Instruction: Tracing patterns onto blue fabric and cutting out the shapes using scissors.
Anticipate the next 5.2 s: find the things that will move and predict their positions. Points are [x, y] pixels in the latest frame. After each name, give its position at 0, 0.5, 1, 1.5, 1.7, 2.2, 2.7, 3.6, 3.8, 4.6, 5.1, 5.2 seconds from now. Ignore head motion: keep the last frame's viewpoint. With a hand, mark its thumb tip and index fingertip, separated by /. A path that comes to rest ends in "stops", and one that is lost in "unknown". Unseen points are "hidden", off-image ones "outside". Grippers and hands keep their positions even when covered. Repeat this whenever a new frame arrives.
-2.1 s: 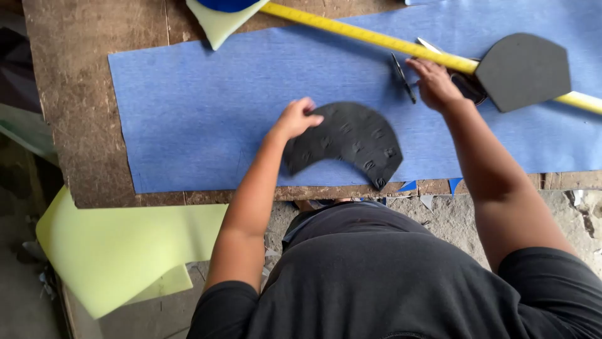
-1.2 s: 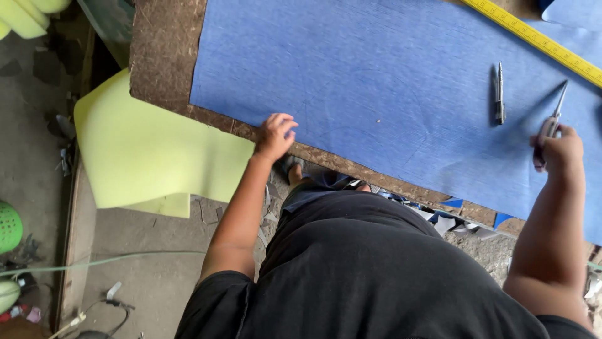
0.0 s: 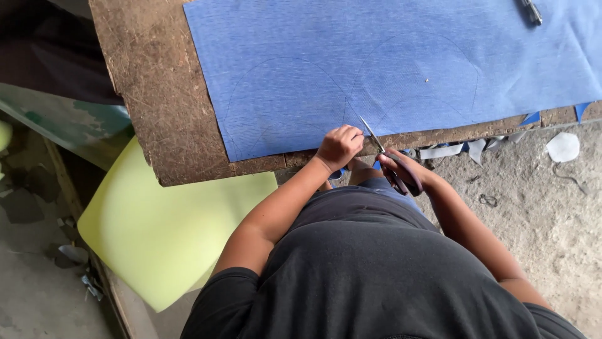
scissors with dark handles: [387, 156] [376, 145] [363, 133] [355, 118] [348, 109] [322, 95] [303, 85] [264, 69] [257, 74] [221, 88] [204, 105] [205, 108]
left hand: [361, 138]/[358, 141] [360, 141]/[357, 145] [359, 150]/[353, 153] [353, 155]/[349, 160] [348, 155]/[345, 161] [349, 158]/[344, 161] [339, 124]/[336, 107] stops
right hand: [378, 156]/[381, 165] [364, 141]/[372, 156] [359, 124]/[360, 136] [342, 114]/[353, 122] [336, 107]/[346, 112] [309, 98]/[327, 102] [298, 91]/[314, 95] [270, 83]/[278, 75] [267, 85]/[272, 76] [239, 101]/[237, 88] [220, 110]/[219, 105] [219, 111]/[217, 109]

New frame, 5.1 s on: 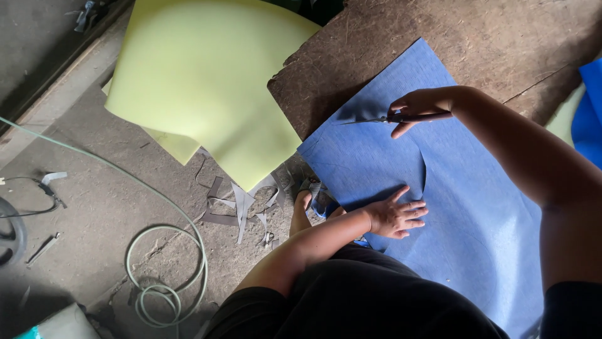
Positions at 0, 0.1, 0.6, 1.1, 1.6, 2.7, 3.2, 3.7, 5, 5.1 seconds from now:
scissors with dark handles: [393, 119] [389, 119] [364, 128] [524, 215] [452, 336] [455, 310] [451, 308] [451, 314] [449, 297] [450, 299]
curved blue fabric piece: hidden hidden [366, 171] [367, 173] outside [467, 231] [483, 257] [477, 222] [463, 249] [465, 254]
left hand: [407, 234]/[423, 224] [407, 233]/[423, 223] [407, 233]/[423, 222] [391, 159]/[401, 125] [553, 300]/[525, 282] [419, 252]/[411, 236] [432, 278]/[417, 261] [462, 168]/[490, 158] [445, 276]/[448, 277] [448, 281]/[451, 280]
right hand: [392, 133]/[387, 122] [389, 132]/[381, 121] [357, 143]/[361, 129] [507, 214]/[507, 209] [468, 321]/[454, 321] [471, 304]/[443, 299] [467, 302]/[442, 299] [456, 306]/[436, 304] [461, 288]/[436, 287] [464, 291]/[437, 288]

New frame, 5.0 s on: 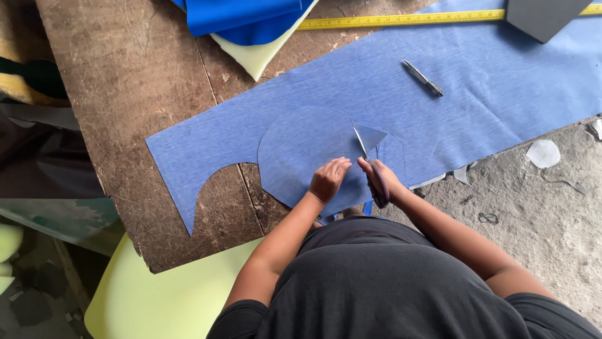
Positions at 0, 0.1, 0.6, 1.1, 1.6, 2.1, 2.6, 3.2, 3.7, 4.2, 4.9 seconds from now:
scissors with dark handles: [370, 166] [370, 167] [370, 157] [401, 156] [373, 180] [370, 189] [372, 199] [365, 197] [355, 188] [352, 201] [364, 188]
curved blue fabric piece: [312, 155] [314, 157] [314, 160] [314, 147] [323, 138] [276, 99] [285, 113] [307, 117] [309, 116] [323, 107] [318, 119]
left hand: [348, 166]/[349, 163] [350, 166]/[350, 164] [354, 175]/[354, 173] [280, 138]/[270, 142] [310, 153]/[288, 139] [272, 129]/[232, 112] [276, 148]/[231, 123] [293, 171]/[248, 143] [301, 177]/[253, 152] [314, 183]/[267, 156] [257, 166]/[226, 136]
right hand: [358, 157]/[363, 172] [360, 156]/[363, 172] [358, 147]/[365, 162] [393, 143]/[391, 159] [362, 182]/[368, 188] [368, 210]/[354, 191] [378, 235]/[358, 198] [363, 229]/[357, 198] [354, 224]/[342, 185] [355, 242]/[334, 202] [365, 228]/[348, 181]

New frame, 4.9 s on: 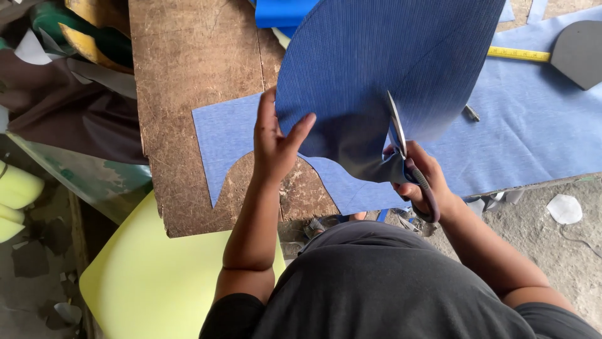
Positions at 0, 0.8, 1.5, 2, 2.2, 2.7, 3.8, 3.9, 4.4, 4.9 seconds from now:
scissors with dark handles: [405, 160] [406, 149] [415, 121] [459, 63] [469, 62] [460, 192] [437, 234] [441, 231] [439, 213] [436, 202]
curved blue fabric piece: [381, 80] [377, 117] [379, 119] [402, 84] [374, 6] [352, 6] [352, 6] [352, 6] hidden hidden
left hand: [314, 117]/[291, 85] [340, 148]/[314, 142] [366, 152]/[342, 142] [381, 104]/[360, 94] [342, 20]/[315, 16] [426, 202]/[437, 179] [416, 196]/[419, 196] [418, 197]/[421, 195] [424, 192]/[427, 193] [425, 192]/[428, 194]
right hand: [403, 194]/[388, 156] [403, 179]/[390, 148] [412, 127]/[401, 128] [460, 64]/[438, 73] [468, 58]/[452, 70] [453, 188]/[450, 193] [434, 226]/[423, 238] [437, 225]/[428, 239] [436, 203]/[422, 216] [434, 190]/[422, 204]

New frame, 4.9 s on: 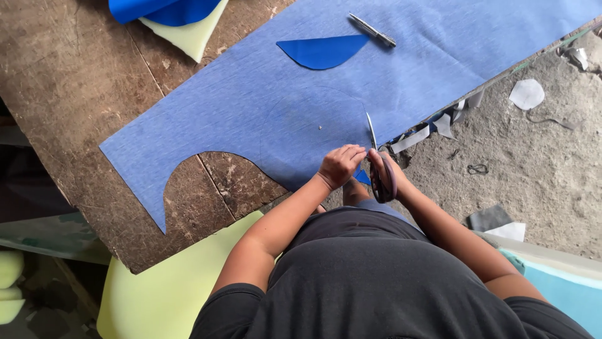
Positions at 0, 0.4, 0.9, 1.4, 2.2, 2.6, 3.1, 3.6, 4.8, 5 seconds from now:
scissors with dark handles: [377, 157] [377, 141] [382, 119] [379, 113] [353, 89] [332, 83] [307, 83] [286, 84] [254, 126] [253, 136]
left hand: [362, 153]/[365, 153] [361, 154]/[361, 154] [355, 153]/[362, 135] [353, 154]/[363, 135] [353, 158]/[362, 139] [359, 158]/[364, 142] [363, 155]/[365, 142] [364, 154]/[365, 142] [365, 143]/[363, 137] [365, 143]/[363, 137]
right hand: [370, 147]/[366, 162] [373, 129]/[375, 144] [374, 125]/[383, 129] [371, 119]/[378, 122] [348, 98]/[353, 99] [329, 94]/[334, 92] [311, 94]/[313, 90] [296, 95]/[291, 92] [264, 129]/[261, 129] [265, 140]/[259, 137]

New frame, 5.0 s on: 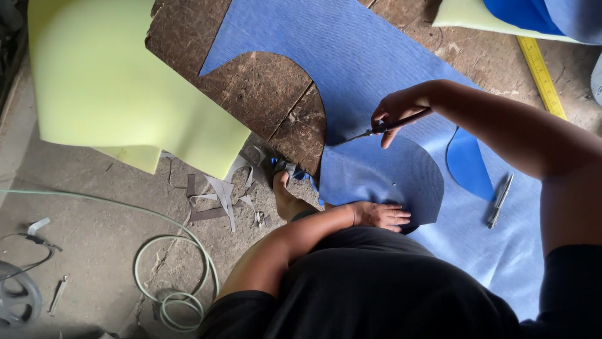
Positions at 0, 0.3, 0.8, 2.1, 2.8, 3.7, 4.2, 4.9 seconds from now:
scissors with dark handles: [378, 130] [358, 139] [547, 138] [372, 166] [378, 172] [375, 168] [369, 154] [379, 154]
curved blue fabric piece: [386, 177] [386, 177] [388, 172] [386, 17] [389, 6] [410, 30] [419, 35] [377, 24]
left hand: [401, 233]/[406, 230] [398, 235]/[404, 229] [392, 136]/[397, 108] [338, 50]/[327, 10] [338, 52]/outside [339, 70]/outside [341, 94]/[328, 23] [294, 15]/outside
right hand: [383, 149]/[377, 134] [360, 160]/[360, 144] [531, 141]/[529, 128] [355, 168]/[356, 167] [354, 197]/[366, 159] [348, 191]/[365, 155] [339, 177]/[356, 133] [345, 172]/[372, 133]

